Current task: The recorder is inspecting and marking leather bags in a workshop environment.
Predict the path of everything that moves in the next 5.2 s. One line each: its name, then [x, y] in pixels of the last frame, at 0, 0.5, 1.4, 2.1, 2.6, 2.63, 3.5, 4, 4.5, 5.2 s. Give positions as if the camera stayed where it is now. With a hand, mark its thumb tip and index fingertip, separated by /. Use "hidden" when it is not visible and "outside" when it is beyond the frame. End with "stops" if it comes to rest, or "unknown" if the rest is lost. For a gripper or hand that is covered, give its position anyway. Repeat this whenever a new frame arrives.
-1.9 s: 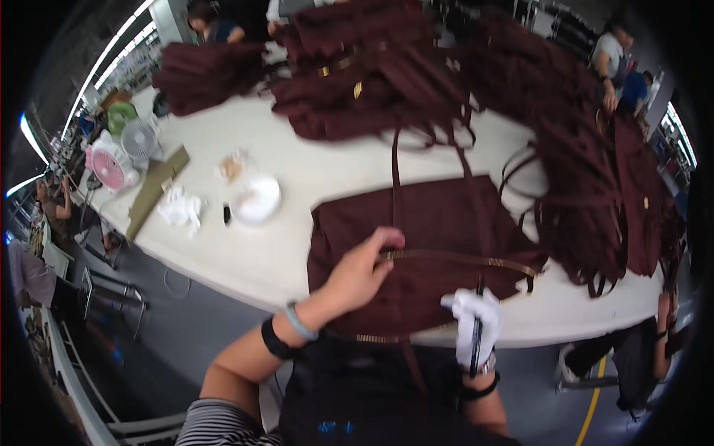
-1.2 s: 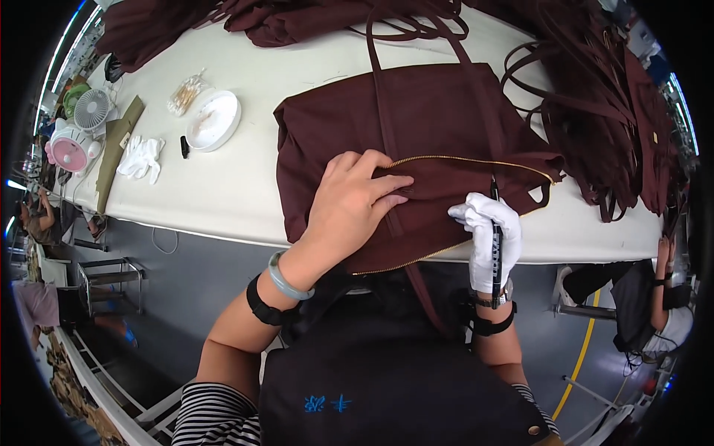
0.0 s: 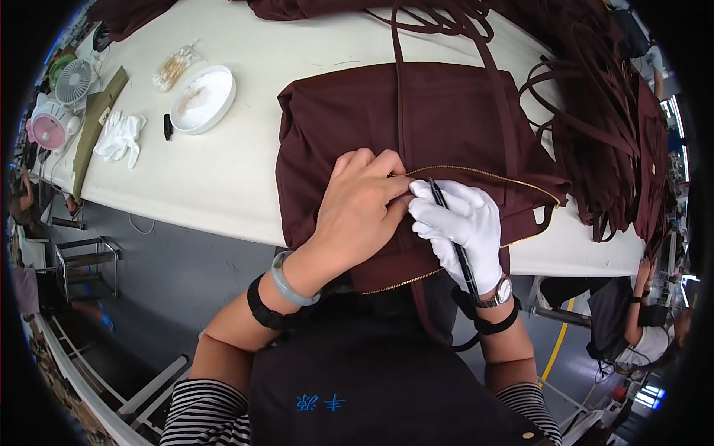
burgundy tote bag with gold zipper: [413, 162] [412, 160] [419, 159] [435, 147] [430, 148] [430, 148] [433, 150] stops
black marker pen: [454, 240] [477, 246] [489, 240] [430, 240] [437, 247] stops
left hand: [408, 200]/[412, 187] [410, 202]/[416, 188] [410, 198]/[417, 182] [386, 204]/[395, 186] [387, 205]/[395, 187] [387, 205]/[395, 187] [386, 207]/[397, 188] [387, 205]/[399, 185] [384, 205]/[398, 185] [389, 208]/[404, 188]
right hand: [423, 230]/[420, 209] [434, 231]/[435, 213] [451, 220]/[454, 200] [406, 233]/[400, 211] [406, 226]/[407, 198] stops

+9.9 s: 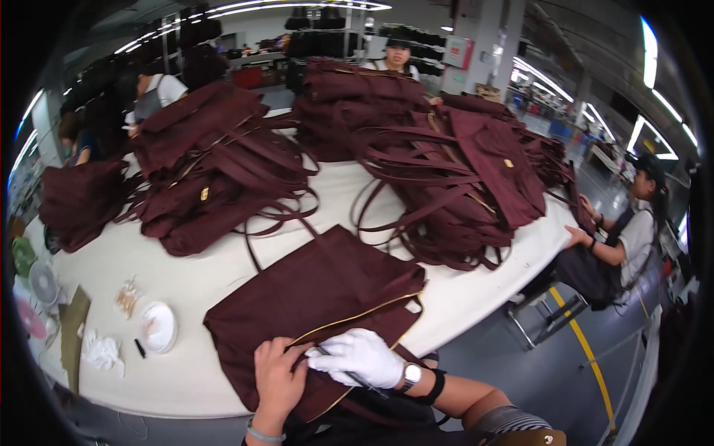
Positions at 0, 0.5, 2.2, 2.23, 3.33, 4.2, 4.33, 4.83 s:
burgundy tote bag with gold zipper: [312, 311] [309, 315] [307, 315] [307, 315] [303, 328] [307, 330] [312, 324] [325, 343]
black marker pen: [351, 372] [341, 378] [344, 371] [345, 371] [409, 357] [417, 368] [422, 368] [437, 360]
left hand: [303, 363]/[306, 347] [298, 369]/[297, 355] [304, 362]/[304, 346] [304, 361]/[305, 345] [308, 350]/[306, 338] [350, 356]/[365, 332] [353, 335]/[364, 315] [363, 347]/[366, 335]
right hand: [330, 370]/[313, 359] [321, 373]/[307, 364] [327, 370]/[307, 364] [327, 368]/[307, 362] [383, 329]/[380, 324] [396, 350]/[391, 344] [397, 351]/[400, 344] [410, 350]/[406, 344]

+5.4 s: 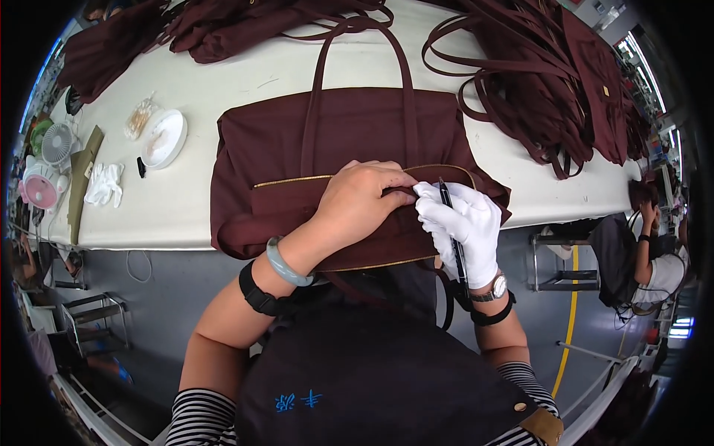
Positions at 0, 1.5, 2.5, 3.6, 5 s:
burgundy tote bag with gold zipper: [351, 173] [349, 174] [330, 186] [341, 155] [357, 134]
black marker pen: [455, 237] [464, 242] [486, 245] [416, 155] [446, 211]
left hand: [406, 198]/[411, 187] [413, 197]/[414, 190] [401, 259]/[416, 242] [325, 214]/[320, 209] [329, 191]/[333, 178]
right hand: [430, 220]/[425, 203] [436, 227]/[426, 210] [461, 211]/[457, 194] [401, 132]/[396, 130] [402, 181]/[376, 165]

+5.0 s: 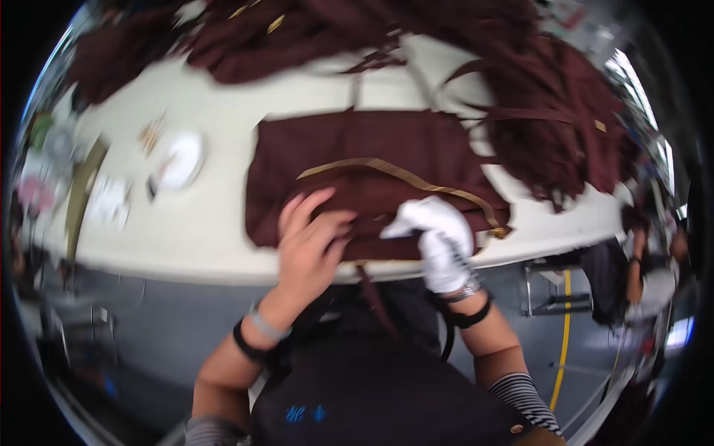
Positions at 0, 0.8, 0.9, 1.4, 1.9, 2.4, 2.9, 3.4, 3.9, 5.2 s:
burgundy tote bag with gold zipper: [370, 185] [344, 193] [346, 191] [347, 191] [346, 192] [347, 193] [351, 193] [351, 195] [354, 193] [347, 193]
black marker pen: [455, 256] [396, 262] [397, 260] [387, 262] [400, 262] [397, 263] [380, 266] [380, 265] [413, 252] [418, 267]
left hand: [340, 236]/[345, 225] [336, 241]/[338, 234] [337, 239]/[338, 232] [336, 237]/[335, 231] [336, 240]/[334, 236] [339, 237]/[335, 234] [336, 237]/[334, 232] [335, 237]/[332, 230] [342, 235]/[332, 230] [341, 239]/[334, 236]
right hand: [418, 232]/[392, 217] [370, 267]/[360, 255] [370, 269]/[359, 256] [364, 270]/[354, 259] [374, 268]/[362, 254] [372, 268]/[358, 253] [360, 272]/[348, 259] [357, 270]/[345, 258] [377, 248]/[373, 233] [368, 258]/[360, 248]

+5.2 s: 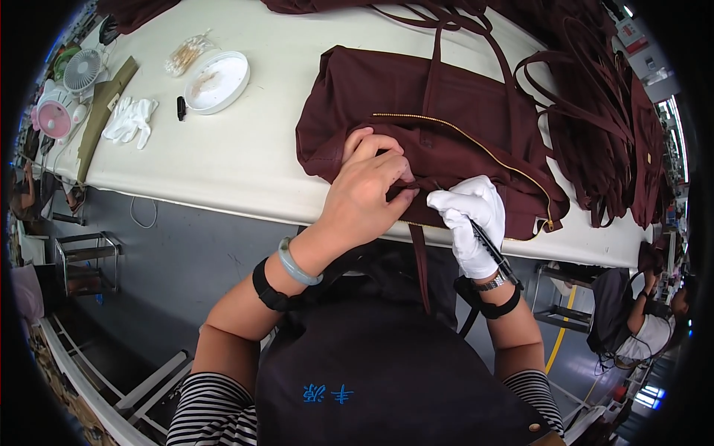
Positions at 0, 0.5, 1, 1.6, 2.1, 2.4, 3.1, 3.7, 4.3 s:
burgundy tote bag with gold zipper: [426, 143] [440, 143] [467, 159] [449, 165] [440, 164] [435, 160] stops
black marker pen: [486, 243] [435, 229] [551, 268] [539, 265] [525, 256] [557, 258] [552, 236] [555, 236] [523, 254]
left hand: [405, 191]/[401, 186] [388, 189]/[393, 179] [461, 228]/[473, 201] [485, 211]/[486, 204] [483, 214]/[488, 211] stops
right hand: [436, 219]/[429, 206] [409, 229]/[404, 206] [552, 248]/[550, 224] [548, 238]/[550, 218] [497, 238]/[501, 220] [530, 228]/[520, 212] [509, 208]/[515, 212] [516, 212]/[517, 213] [493, 241]/[494, 225]

